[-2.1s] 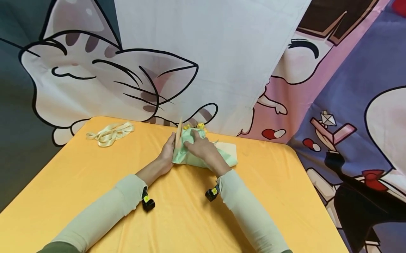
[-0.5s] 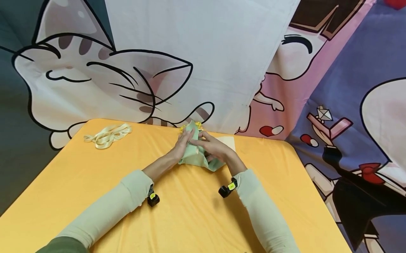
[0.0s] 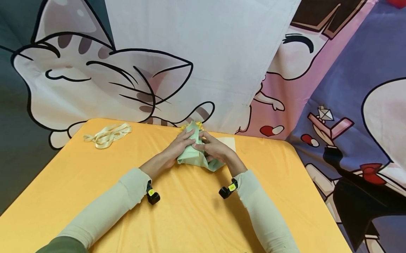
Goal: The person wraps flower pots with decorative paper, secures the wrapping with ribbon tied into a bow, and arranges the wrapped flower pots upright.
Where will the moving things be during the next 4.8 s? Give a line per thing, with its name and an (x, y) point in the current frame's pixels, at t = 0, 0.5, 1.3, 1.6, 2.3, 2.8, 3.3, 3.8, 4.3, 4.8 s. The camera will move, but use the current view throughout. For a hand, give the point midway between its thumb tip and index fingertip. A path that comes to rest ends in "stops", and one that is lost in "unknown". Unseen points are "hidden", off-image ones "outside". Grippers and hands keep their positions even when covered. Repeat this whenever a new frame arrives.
left hand: (194, 133) (195, 135) (189, 144) (191, 146) (194, 146) (194, 146) (189, 139) (189, 140) (188, 136) (191, 144)
right hand: (194, 143) (195, 142) (228, 156) (219, 148) (219, 143) (209, 139) (206, 135) (199, 138) stops

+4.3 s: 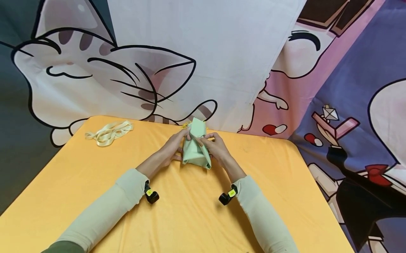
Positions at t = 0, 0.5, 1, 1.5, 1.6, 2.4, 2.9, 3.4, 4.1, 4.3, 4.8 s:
left hand: (190, 135) (193, 143) (189, 141) (191, 143) (191, 142) (190, 143) (188, 144) stops
right hand: (201, 138) (201, 135) (201, 135) (201, 135) (202, 135) (193, 150) stops

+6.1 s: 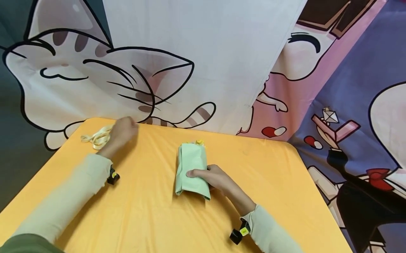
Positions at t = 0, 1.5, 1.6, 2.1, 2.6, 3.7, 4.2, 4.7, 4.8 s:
yellow flower pot in green wrapping paper: (192, 169) (192, 170) (193, 170) (192, 169) (191, 169) (191, 169) (191, 169) (192, 160) (192, 159)
cream satin ribbon: (101, 137) (126, 131) (129, 131) (139, 136) (139, 136) (177, 139) stops
left hand: (134, 130) (209, 126) (205, 122) (186, 169) (189, 171) (189, 170) (189, 169) (190, 161) (190, 159)
right hand: (190, 177) (191, 178) (191, 178) (189, 177) (210, 159) (261, 152) (197, 174) (192, 166) (192, 165)

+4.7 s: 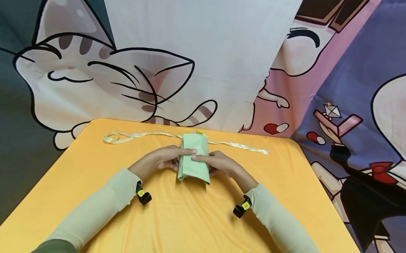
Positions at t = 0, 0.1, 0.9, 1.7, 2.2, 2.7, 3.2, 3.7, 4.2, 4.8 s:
cream satin ribbon: (176, 136) (176, 136) (179, 136) (170, 140) (164, 143) (164, 143) (164, 143) (212, 147) stops
left hand: (192, 158) (193, 157) (176, 135) unknown
right hand: (195, 163) (194, 162) (195, 161) (194, 161) (193, 162) (193, 161) (194, 163) (222, 150) (226, 152) (227, 153)

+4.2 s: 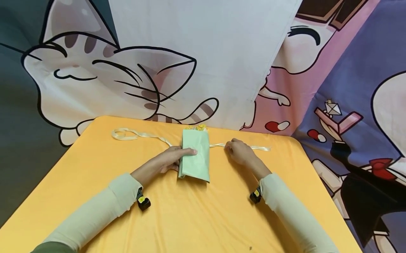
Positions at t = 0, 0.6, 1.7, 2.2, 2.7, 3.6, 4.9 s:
cream satin ribbon: (214, 145) (215, 147) (165, 139) (165, 139) (167, 141) (157, 137) (191, 142)
left hand: (194, 153) (193, 153) (194, 152) (193, 153) (126, 140) (206, 134) (191, 156)
right hand: (227, 149) (229, 151) (205, 154) (196, 158) (194, 161) stops

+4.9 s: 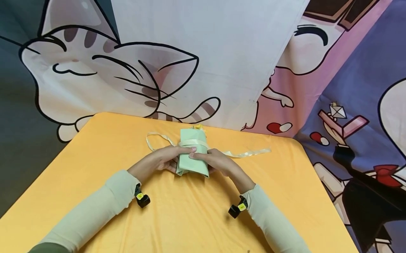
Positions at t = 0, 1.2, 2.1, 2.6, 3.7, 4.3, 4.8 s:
cream satin ribbon: (191, 142) (206, 150) (208, 152) (208, 152) (255, 166) (208, 147) (208, 147)
right hand: (193, 160) (256, 168) (277, 162) (262, 155) (186, 129) (201, 166) (190, 165)

